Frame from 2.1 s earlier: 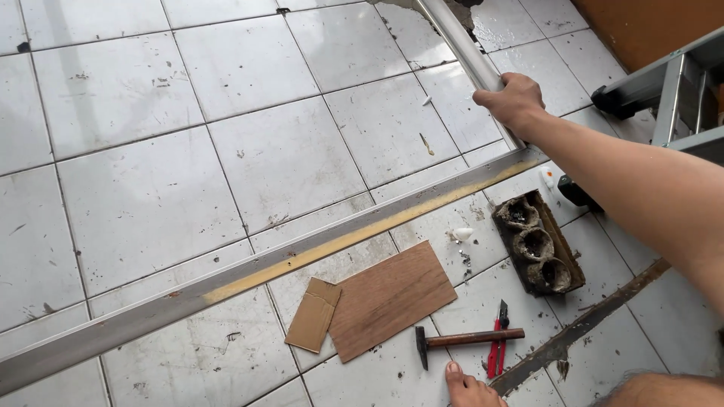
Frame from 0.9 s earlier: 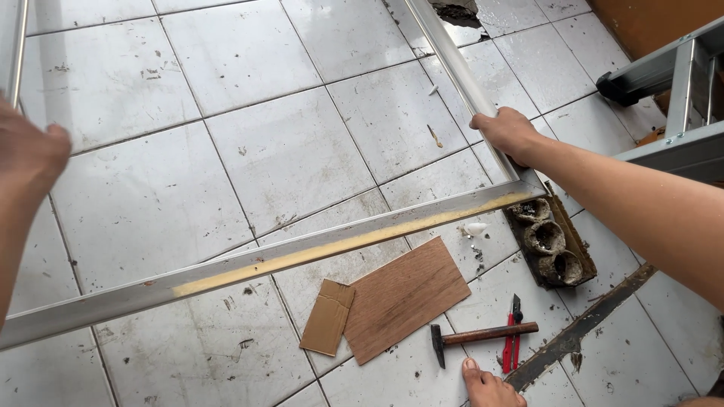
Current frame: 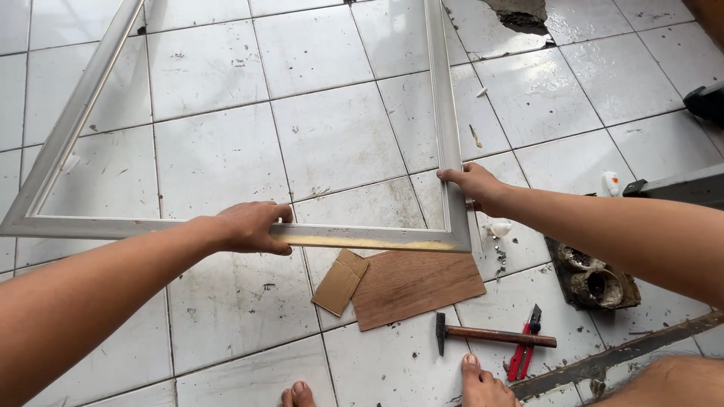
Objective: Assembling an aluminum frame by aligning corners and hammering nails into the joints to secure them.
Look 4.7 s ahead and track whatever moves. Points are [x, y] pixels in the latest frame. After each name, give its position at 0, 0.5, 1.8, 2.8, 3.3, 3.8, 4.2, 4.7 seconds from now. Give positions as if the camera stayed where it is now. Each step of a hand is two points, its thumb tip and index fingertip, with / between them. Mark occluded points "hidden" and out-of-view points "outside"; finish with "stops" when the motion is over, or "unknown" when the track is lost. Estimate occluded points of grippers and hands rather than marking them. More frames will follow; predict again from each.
aluminum frame: [294, 234] [271, 247] [273, 231] [266, 226] [262, 229] stops
plywood board: [416, 286] [416, 286] [408, 271] [412, 259] [422, 263] [419, 259] stops
left hand: [288, 252]/[284, 230] [255, 254]/[256, 237] [373, 254]/[375, 233] [366, 255]/[371, 234] [363, 257]/[369, 236] [358, 260]/[365, 239] [359, 257]/[364, 237] [365, 256]/[368, 234]
right hand: [438, 174]/[457, 174] [433, 198]/[440, 195] [422, 262]/[424, 225] [412, 262]/[426, 211] [416, 264]/[414, 232] [418, 259]/[425, 223] [423, 255]/[431, 218] [424, 255]/[432, 217]

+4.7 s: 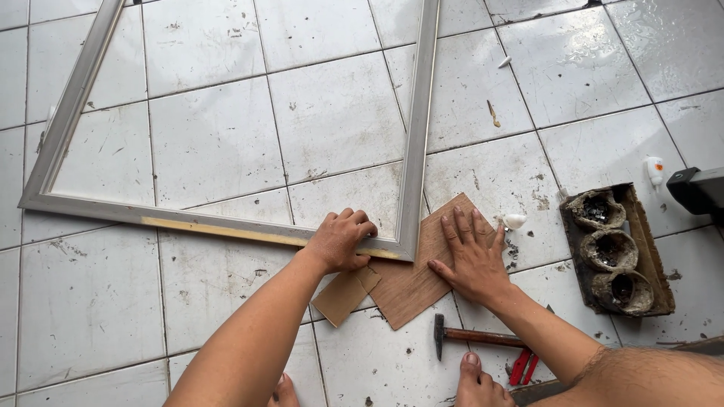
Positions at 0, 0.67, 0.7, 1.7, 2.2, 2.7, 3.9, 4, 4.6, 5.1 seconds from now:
small cardboard piece: [345, 294] [330, 327] [348, 330] stops
wooden-handled hammer: [480, 336] [480, 336] [480, 336] [480, 336] [480, 336] [480, 336] [480, 336] [480, 336] [472, 337] [452, 270]
small nail: hidden hidden hidden hidden [513, 253] [506, 253] [397, 243] stops
left hand: [365, 258]/[370, 234] [360, 305]/[369, 246] [366, 299]/[370, 243] [404, 260]/[406, 243] [412, 301]/[414, 287] [402, 296]/[406, 276] [395, 298]/[401, 269] [393, 299]/[401, 270] [416, 303]/[420, 277] [397, 289]/[401, 253]
right hand: [431, 260]/[443, 218] [428, 258]/[434, 224] [428, 258]/[434, 224] [508, 250]/[511, 253] [521, 260]/[521, 257] [513, 258]/[510, 253] [404, 240]/[385, 213] [404, 240]/[386, 215] [488, 346]/[474, 326] [445, 267]/[439, 249]

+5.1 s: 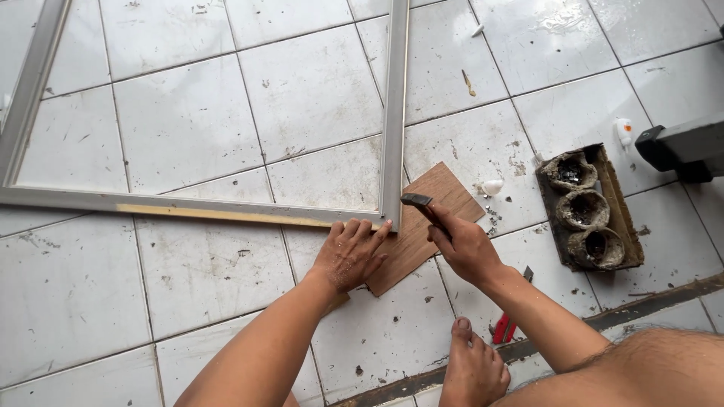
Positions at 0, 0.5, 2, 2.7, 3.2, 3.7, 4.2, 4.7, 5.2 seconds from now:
wooden-handled hammer: [436, 220] [408, 224] [415, 219] [415, 218] [414, 219] [404, 225] [410, 224] [403, 224] [402, 226]
left hand: [384, 256]/[386, 221] [386, 261]/[384, 224] [380, 219]/[379, 217] [378, 219]/[374, 217] [389, 246]/[384, 228] [381, 259]/[388, 225] stops
right hand: [430, 230]/[424, 213] [415, 233]/[393, 210] [421, 228]/[406, 202] [421, 228]/[406, 202] [419, 231]/[403, 205] [412, 237]/[391, 213] [410, 236]/[396, 208] [411, 238]/[391, 212] [411, 237]/[391, 212]

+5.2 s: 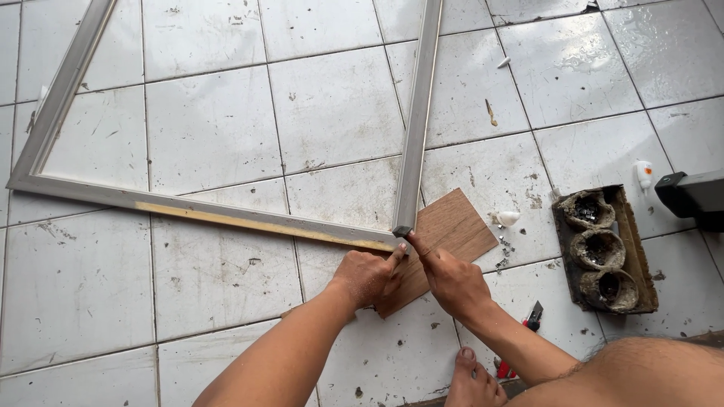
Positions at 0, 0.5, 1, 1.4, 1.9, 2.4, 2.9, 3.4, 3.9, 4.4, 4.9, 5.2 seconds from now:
wooden-handled hammer: [419, 245] [433, 245] [469, 292] [480, 297] [480, 297] [480, 297] [480, 297] [480, 297] [470, 294] [445, 249] [421, 253] [426, 253]
small nail: hidden hidden hidden [505, 235] [446, 234] [403, 239] [401, 241] stops
left hand: [395, 277]/[399, 248] [395, 274]/[398, 248] [397, 261]/[385, 260] [412, 276]/[396, 277] [390, 282]/[399, 270] [391, 285]/[391, 271] [390, 285]/[393, 272] [390, 286]/[394, 272] [394, 284]/[394, 269] [400, 292]/[388, 278] [402, 294]/[380, 277] [400, 293]/[384, 274]
right hand: [427, 257]/[409, 230] [431, 257]/[434, 251] [473, 269]/[477, 290] [507, 238]/[509, 236] [442, 240]/[445, 229] [408, 236]/[396, 221] [406, 239]/[393, 222] [407, 238]/[392, 221] [454, 305]/[468, 283] [440, 257]/[438, 236] [423, 262]/[409, 235] [425, 261]/[414, 237]

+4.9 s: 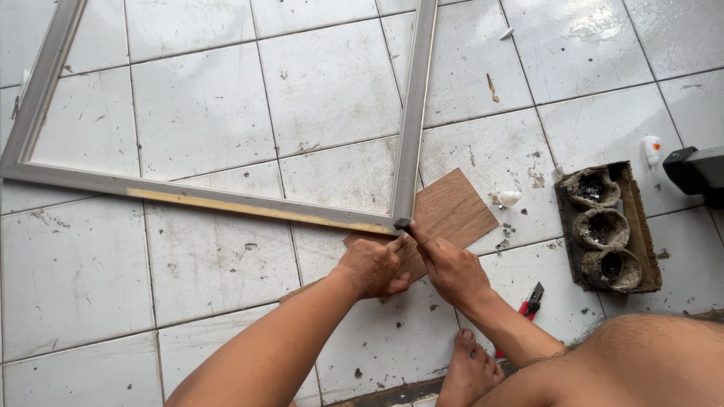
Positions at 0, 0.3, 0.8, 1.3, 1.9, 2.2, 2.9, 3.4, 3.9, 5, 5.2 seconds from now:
aluminum frame: [231, 202] [231, 202] [231, 202] [231, 202] [231, 202] [231, 202] [251, 215] [272, 218] [279, 216] [255, 210] [258, 210]
wooden-handled hammer: [421, 239] [426, 238] [422, 233] [416, 239] [442, 242] [463, 274] [460, 297] stops
left hand: [403, 280]/[381, 264] [401, 279]/[384, 260] [404, 283]/[387, 258] [407, 283]/[389, 258] [408, 281]/[390, 260] [384, 239]/[368, 239] [102, 42]/[96, 40] [45, 135]/[6, 119] [153, 107]/[137, 82] [408, 5]/[387, 27] [407, 5]/[383, 24]
right hand: [423, 247]/[408, 220] [426, 246]/[413, 222] [426, 245]/[410, 217] [420, 249]/[404, 223] [436, 250]/[441, 261] [453, 277]/[470, 288] [391, 19]/[417, 26] [403, 102]/[446, 83] [416, 111]/[455, 86] outside outside

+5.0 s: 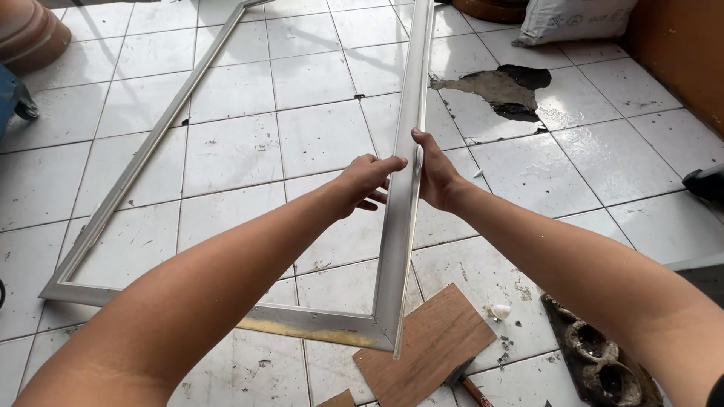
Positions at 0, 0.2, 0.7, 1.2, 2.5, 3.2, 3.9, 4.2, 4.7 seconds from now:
aluminum frame: [266, 319] [269, 320] [236, 305] [227, 306] [181, 292] [157, 276] [136, 264] [116, 252] [69, 261]
left hand: [402, 163]/[386, 172] [402, 163]/[383, 170] [139, 278]/[99, 283] [160, 287]/[158, 300] [135, 263]/[131, 267] [141, 221]/[139, 223] [139, 195]/[135, 198] [108, 179]/[113, 184] [172, 251]/[182, 248]
right hand: [419, 131]/[402, 147] [412, 89]/[393, 111] [411, 90]/[394, 107] [399, 98]/[387, 97] [420, 82]/[413, 77] [404, 110]/[407, 104] [391, 109]/[394, 115] [391, 103]/[395, 113] [386, 93]/[387, 103]

